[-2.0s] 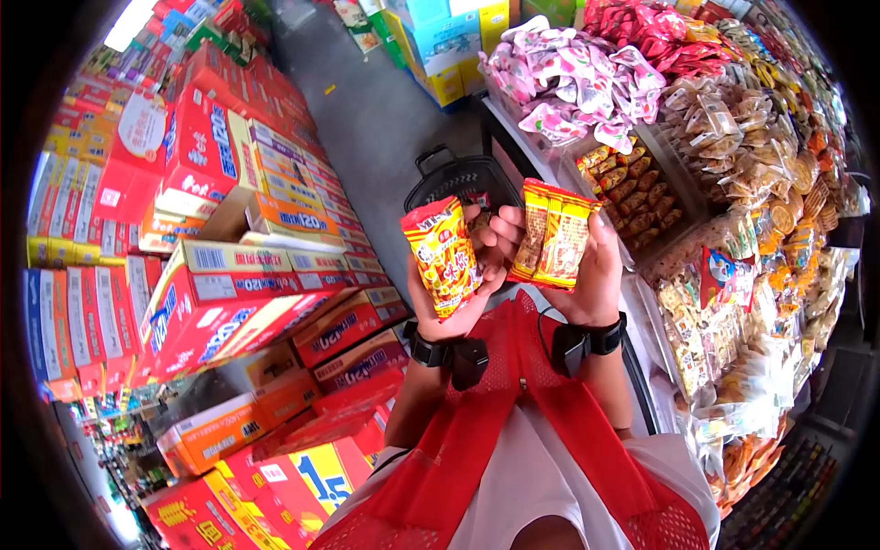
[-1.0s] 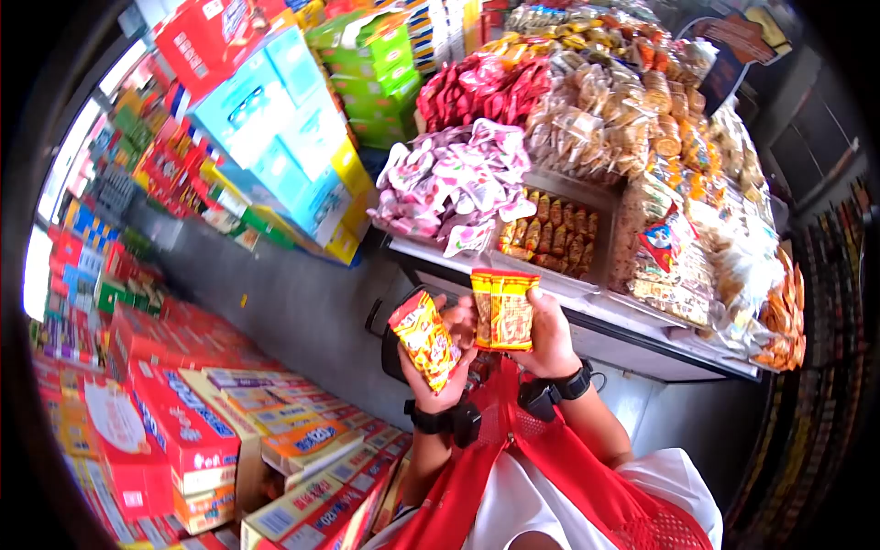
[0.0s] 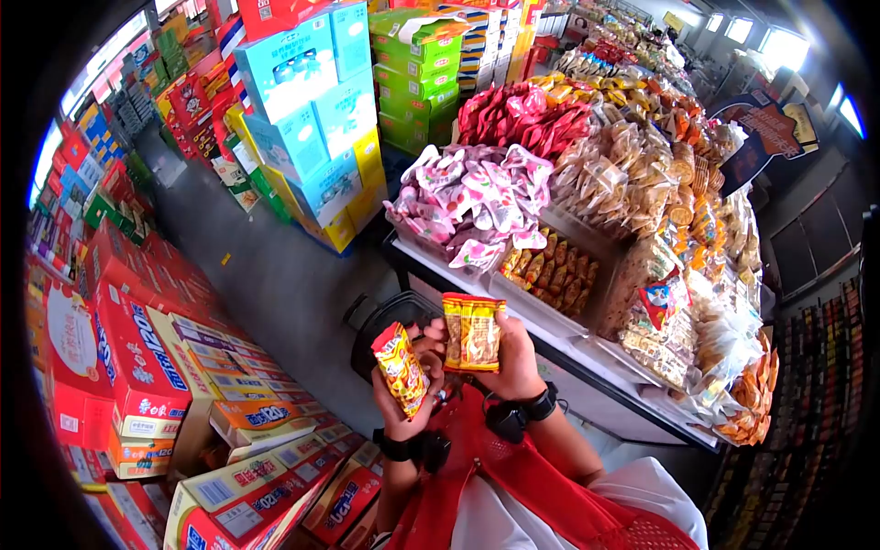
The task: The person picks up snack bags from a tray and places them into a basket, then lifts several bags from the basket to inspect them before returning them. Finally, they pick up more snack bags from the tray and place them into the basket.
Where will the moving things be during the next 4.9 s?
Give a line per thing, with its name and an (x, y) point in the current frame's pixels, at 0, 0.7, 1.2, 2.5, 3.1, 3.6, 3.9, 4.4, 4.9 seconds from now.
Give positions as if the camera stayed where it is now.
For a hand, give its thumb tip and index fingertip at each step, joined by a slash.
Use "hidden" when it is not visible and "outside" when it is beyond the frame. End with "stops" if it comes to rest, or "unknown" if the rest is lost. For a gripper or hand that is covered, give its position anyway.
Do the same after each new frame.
yellow and red snack bag: (399, 368) (418, 358) (403, 364) (404, 372) (411, 370) (404, 361) (418, 347) (488, 317) (561, 282)
yellow and red snack bag: (472, 333) (489, 329) (475, 332) (468, 340) (463, 346) (469, 341) (486, 321) (531, 342) (611, 325)
left hand: (375, 357)/(412, 335) (395, 343)/(429, 323) (380, 349)/(414, 327) (381, 356)/(411, 336) (388, 353)/(409, 338) (383, 349)/(399, 339) (401, 336)/(408, 322) (480, 313)/(479, 298) (550, 285)/(557, 270)
right hand: (504, 309)/(445, 312) (519, 308)/(466, 301) (505, 312)/(455, 303) (496, 323)/(446, 317) (490, 333)/(445, 324) (496, 317)/(450, 316) (512, 302)/(475, 297) (541, 338)/(532, 327) (625, 328)/(619, 319)

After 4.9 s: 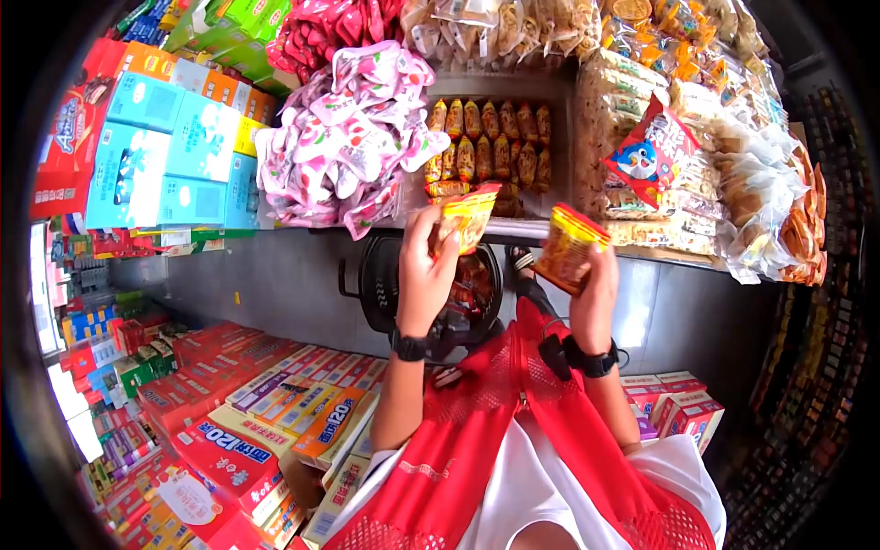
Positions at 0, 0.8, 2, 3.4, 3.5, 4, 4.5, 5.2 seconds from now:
yellow and red snack bag: (467, 219) (526, 208) (534, 204) (495, 189) stops
yellow and red snack bag: (569, 249) (633, 220) (621, 216) (522, 169) (512, 179) (520, 189) (530, 190) (523, 195)
left hand: (451, 237)/(449, 211) (510, 202)/(539, 198) (541, 205)/(540, 197) (447, 155)/(462, 150) (398, 204)/(415, 193) (377, 346)/(388, 340) (416, 363)/(422, 357) (425, 365)/(433, 361)
right hand: (590, 250)/(581, 229) (644, 230)/(649, 212) (624, 225)/(634, 205) (520, 155)/(529, 127) (505, 168)/(506, 142) (525, 213)/(523, 180) (534, 199)/(533, 176) (527, 190)/(522, 179)

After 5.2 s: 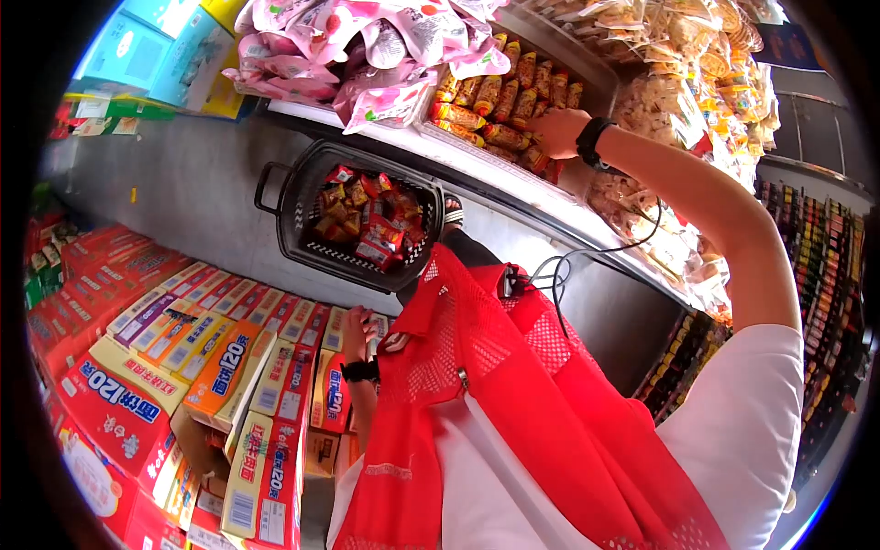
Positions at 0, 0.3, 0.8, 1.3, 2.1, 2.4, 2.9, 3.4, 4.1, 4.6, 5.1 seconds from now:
yellow and red snack bag: hidden hidden hidden hidden (378, 206) (374, 203) (349, 218) (251, 226) (341, 373) (486, 343) (482, 371)
yellow and red snack bag: hidden hidden hidden hidden (370, 188) (375, 194) (354, 198) (285, 262) (470, 360) (610, 298) (580, 319)
left hand: (355, 312)/(362, 308) (354, 316)/(360, 311) (348, 315)/(357, 308) (360, 335)/(366, 333) (320, 255)/(305, 265) (323, 255)/(301, 268) (326, 258)/(306, 266) (244, 250)/(255, 229) (362, 403)/(341, 363) (521, 364)/(489, 323) (505, 384)/(478, 348)
right hand: (547, 153)/(542, 140) (561, 172)/(558, 171) (548, 174)/(541, 162) (352, 253)/(356, 244) (386, 213)/(377, 195) (371, 213)/(374, 197) (350, 192)/(345, 198) (295, 278)/(278, 260) (471, 403)/(455, 342) (640, 304)/(591, 277) (619, 311)/(554, 318)

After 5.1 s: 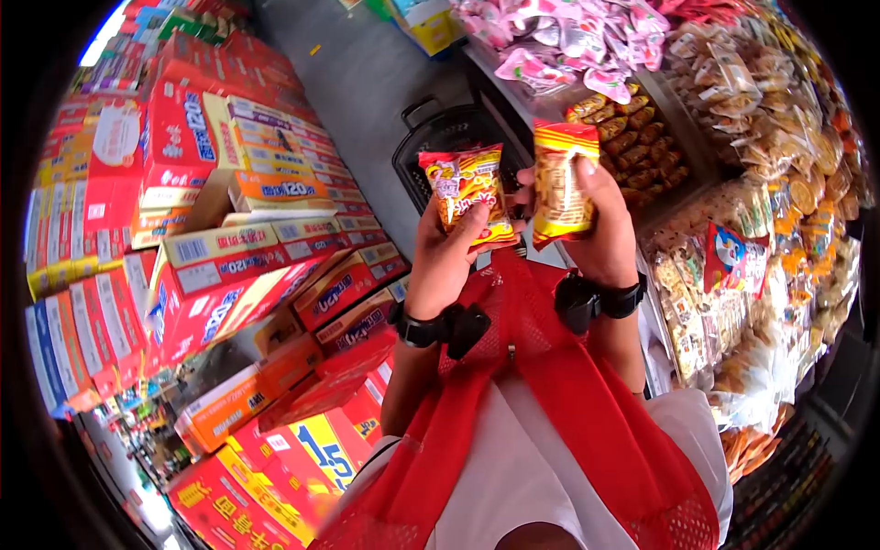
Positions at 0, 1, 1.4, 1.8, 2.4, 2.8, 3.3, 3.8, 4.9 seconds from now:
yellow and red snack bag: (469, 197) (511, 204) (493, 218) (475, 208) (493, 202) (511, 194) (505, 200) (477, 204) (495, 198)
yellow and red snack bag: (564, 183) (566, 192) (586, 188) (580, 183) (572, 185) (582, 183) (579, 180) (554, 192) (564, 184)
left hand: (476, 204)/(479, 177) (481, 203)/(490, 162) (498, 213)/(482, 187) (449, 204)/(451, 175) (471, 201)/(459, 163) (500, 192)/(483, 147) (481, 182)/(478, 145) (456, 190)/(450, 152) (387, 204)/(467, 148)
right hand: (591, 159)/(541, 151) (589, 167)/(558, 144) (598, 165)/(582, 142) (608, 168)/(595, 147) (595, 174)/(593, 142) (607, 173)/(600, 142) (598, 167)/(594, 137) (570, 183)/(569, 148) (594, 163)/(577, 144)

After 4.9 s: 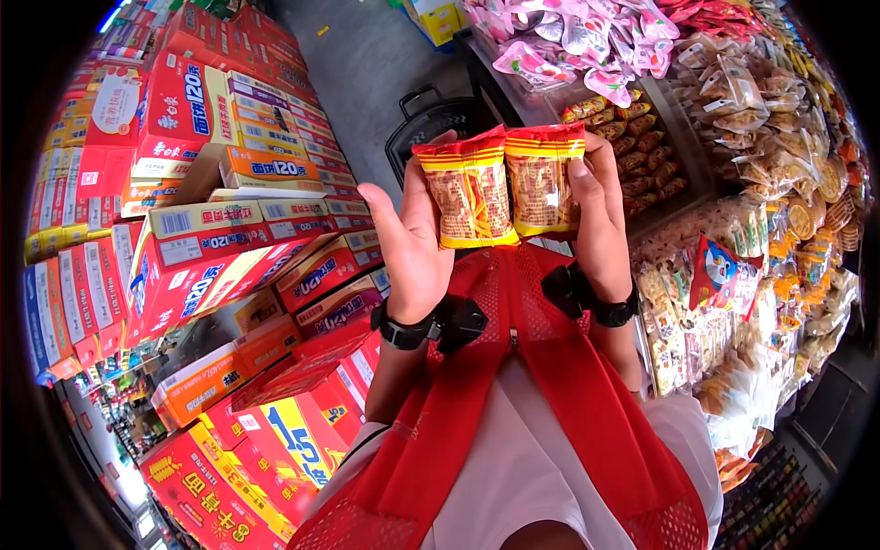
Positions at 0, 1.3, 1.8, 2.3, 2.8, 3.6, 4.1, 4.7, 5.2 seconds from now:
yellow and red snack bag: (469, 188) (431, 135) (469, 146) (474, 153) (448, 103) (668, 116) (652, 108) (638, 89) (637, 85)
yellow and red snack bag: (545, 180) (527, 174) (544, 164) (537, 153) (485, 109) (690, 132) (664, 114) (647, 102) (649, 98)
left hand: (352, 187)/(445, 135) (425, 180)/(408, 137) (456, 188)/(442, 143) (459, 185)/(452, 146) (451, 142)/(460, 97) (527, 106)/(546, 95) (532, 106)/(538, 111) (539, 96)/(552, 111) (540, 105)/(550, 116)
right hand: (577, 159)/(562, 139) (536, 173)/(548, 136) (548, 150)/(547, 119) (532, 134)/(539, 120) (464, 123)/(501, 81) (678, 112)/(693, 134) (658, 101)/(660, 119) (637, 101)/(650, 112) (633, 84)/(652, 112)

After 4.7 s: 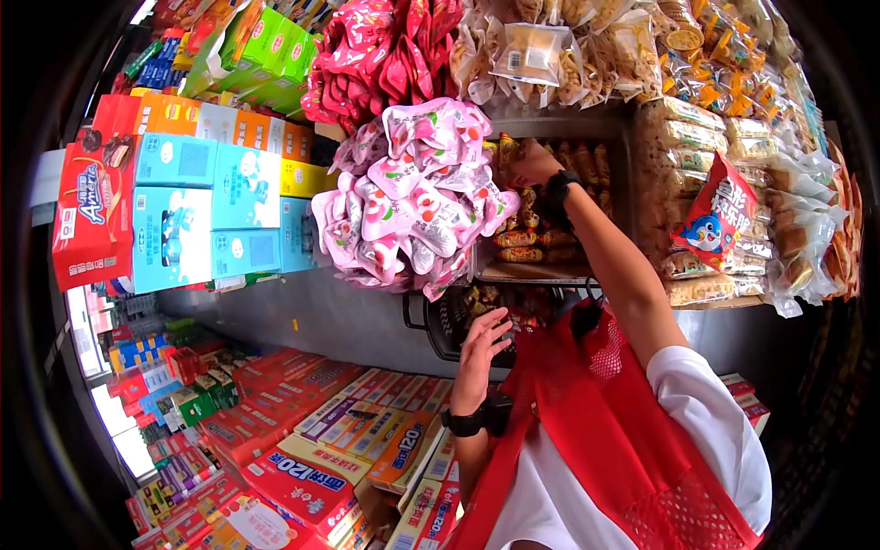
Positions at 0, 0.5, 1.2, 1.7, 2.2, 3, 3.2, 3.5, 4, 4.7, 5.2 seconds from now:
left hand: (487, 330)/(500, 310) (494, 330)/(502, 308) (515, 344)/(522, 310) (483, 358)/(485, 326) (470, 350)/(478, 325) (470, 367)/(475, 341) (470, 376)/(477, 354) (468, 377)/(473, 372) (486, 371)/(475, 369) (458, 358)/(462, 359) (455, 360)/(461, 360)
right hand: (507, 167)/(520, 150) (488, 164)/(520, 147) (494, 155)/(522, 148) (506, 153)/(522, 143) (508, 154)/(521, 145) (514, 170)/(530, 164) (506, 240)/(520, 234) (465, 342)/(474, 338) (483, 373)/(486, 368) (498, 318)/(499, 306) (493, 324)/(479, 314)

